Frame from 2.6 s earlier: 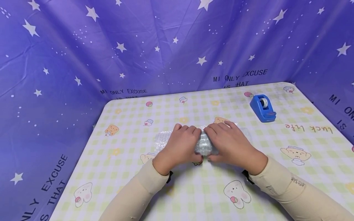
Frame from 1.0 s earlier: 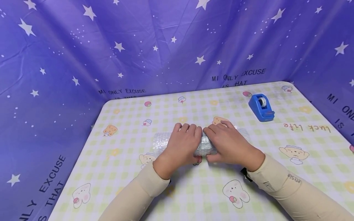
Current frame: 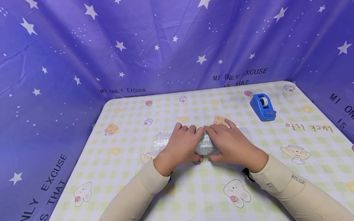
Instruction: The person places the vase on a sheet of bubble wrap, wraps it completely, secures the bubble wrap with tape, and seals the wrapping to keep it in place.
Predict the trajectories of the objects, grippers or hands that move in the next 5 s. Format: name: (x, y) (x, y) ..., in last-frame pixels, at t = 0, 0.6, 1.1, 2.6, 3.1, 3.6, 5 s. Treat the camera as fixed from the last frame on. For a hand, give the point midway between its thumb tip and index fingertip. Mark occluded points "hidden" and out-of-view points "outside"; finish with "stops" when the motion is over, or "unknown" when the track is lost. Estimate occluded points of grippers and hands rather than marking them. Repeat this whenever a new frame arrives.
left hand: (206, 147) (206, 147) (205, 147) (205, 144) (205, 145) (205, 144) (202, 138)
right hand: (211, 143) (211, 144) (211, 144) (212, 143) (212, 144) (211, 142) (209, 136)

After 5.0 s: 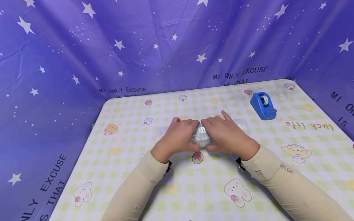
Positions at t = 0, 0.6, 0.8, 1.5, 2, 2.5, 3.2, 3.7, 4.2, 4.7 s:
left hand: (202, 138) (203, 138) (204, 138) (206, 145) (206, 142) (203, 139) stops
right hand: (210, 135) (211, 137) (211, 139) (212, 143) (210, 140) (211, 137) stops

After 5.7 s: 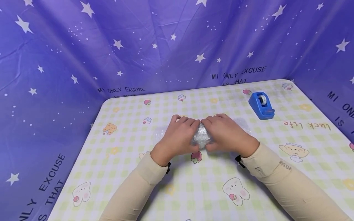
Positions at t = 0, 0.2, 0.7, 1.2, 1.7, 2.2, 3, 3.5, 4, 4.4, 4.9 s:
left hand: (203, 134) (203, 135) (205, 140) (204, 143) (203, 138) (203, 134) stops
right hand: (209, 135) (210, 136) (211, 139) (212, 143) (211, 134) (212, 131) (212, 131) (215, 132) (215, 129) (222, 125) (258, 104)

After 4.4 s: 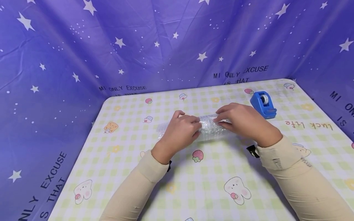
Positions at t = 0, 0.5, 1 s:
right hand: (223, 124) (260, 104) (278, 108)

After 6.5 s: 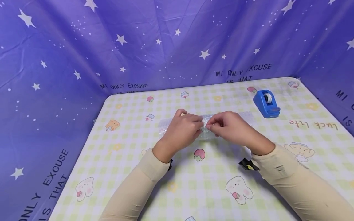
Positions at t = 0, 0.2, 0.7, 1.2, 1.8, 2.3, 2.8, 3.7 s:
vase rolled in bubble wrap: (206, 126) (206, 126) (206, 126) (206, 126) (206, 126) (206, 126) (206, 127) (203, 134)
left hand: (204, 130) (204, 130) (205, 130) (204, 130) (207, 129) (206, 124) (204, 114) (200, 132)
right hand: (213, 128) (213, 129) (213, 130) (214, 131) (216, 134) (214, 144) (211, 145) (217, 122)

